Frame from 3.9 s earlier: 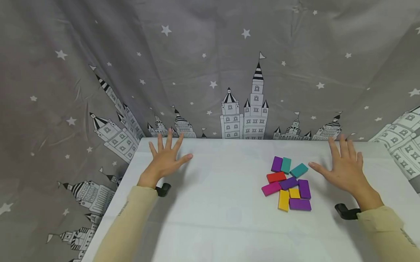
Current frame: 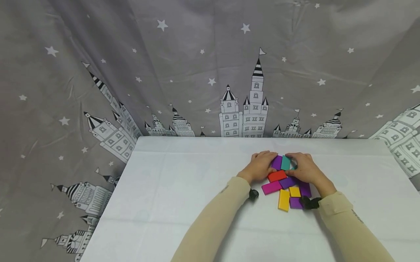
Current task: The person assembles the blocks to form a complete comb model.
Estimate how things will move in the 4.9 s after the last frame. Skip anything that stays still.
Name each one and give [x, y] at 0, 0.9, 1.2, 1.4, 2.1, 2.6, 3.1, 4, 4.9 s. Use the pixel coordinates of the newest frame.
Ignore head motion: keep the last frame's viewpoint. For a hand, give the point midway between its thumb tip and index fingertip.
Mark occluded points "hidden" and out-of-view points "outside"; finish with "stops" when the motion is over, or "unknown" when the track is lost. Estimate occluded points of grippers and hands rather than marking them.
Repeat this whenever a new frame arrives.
purple rectangular block: [277, 162] [261, 161] [253, 162] [248, 162] [238, 162] stops
teal rectangular block: [286, 163] [286, 163] [286, 163] [286, 163] [286, 163] [285, 163] [285, 161] [271, 152] [253, 147]
left hand: [268, 161] [253, 159] [246, 160] [240, 159] [231, 160] stops
right hand: [277, 163] [277, 164] [277, 163] [277, 163] [277, 163] [278, 163] [278, 162] [264, 152] [247, 146]

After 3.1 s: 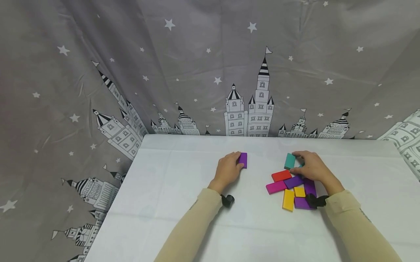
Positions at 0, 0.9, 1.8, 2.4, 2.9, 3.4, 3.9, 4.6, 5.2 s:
teal rectangular block: [290, 161] [276, 152] [258, 147] [251, 144] [247, 145] stops
right hand: [283, 162] [269, 152] [252, 146] [244, 143] [240, 144] stops

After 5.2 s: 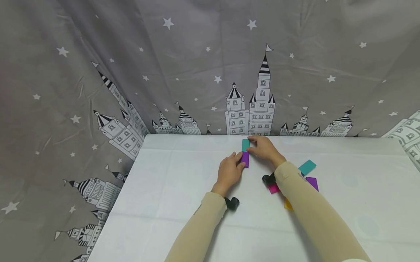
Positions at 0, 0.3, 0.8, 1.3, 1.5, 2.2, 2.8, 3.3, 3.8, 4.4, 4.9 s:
red rectangular block: [282, 175] [282, 175] [282, 175] [282, 175] [282, 175] [282, 175] [281, 174] [277, 171] [276, 171] [273, 169] [265, 168]
left hand: [235, 156] [234, 156] [232, 152] [230, 147] [233, 147] [237, 149] stops
right hand: [240, 143] [243, 140] [260, 142] [272, 162] [273, 168] [278, 175] [274, 175] [269, 171] [268, 171] [266, 169] [258, 168]

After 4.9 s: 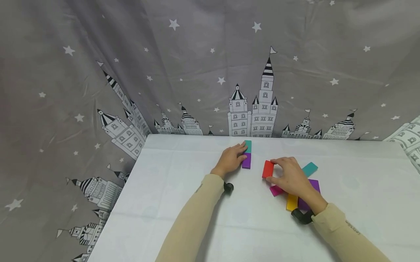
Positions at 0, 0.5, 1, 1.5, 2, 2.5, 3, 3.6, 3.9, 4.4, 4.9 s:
red rectangular block: [268, 170] [259, 172] [251, 175] [248, 177] stops
right hand: [261, 170] [251, 172] [244, 174] [240, 176] [239, 176] [238, 175] [239, 174] [258, 164] [274, 166] [293, 177] [297, 186]

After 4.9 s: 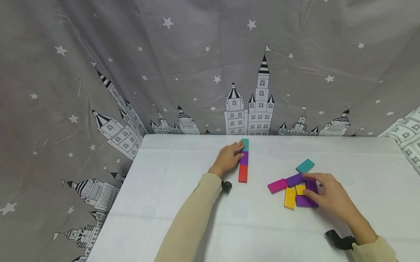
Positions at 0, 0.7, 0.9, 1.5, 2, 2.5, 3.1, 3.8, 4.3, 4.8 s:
small yellow square block: [301, 190] [301, 190] [301, 190] [300, 190] [300, 189] [297, 186] [280, 185] [267, 184] [256, 185] [247, 186]
right hand: [294, 184] [293, 189] [292, 190] [292, 191] [292, 190] [289, 186] [275, 185] [259, 184] [249, 185] [240, 185]

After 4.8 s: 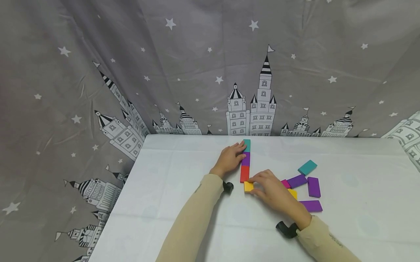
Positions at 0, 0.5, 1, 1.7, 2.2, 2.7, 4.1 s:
right hand: [242, 186] [238, 188] [237, 188] [237, 188] [237, 187] [241, 183] [273, 185]

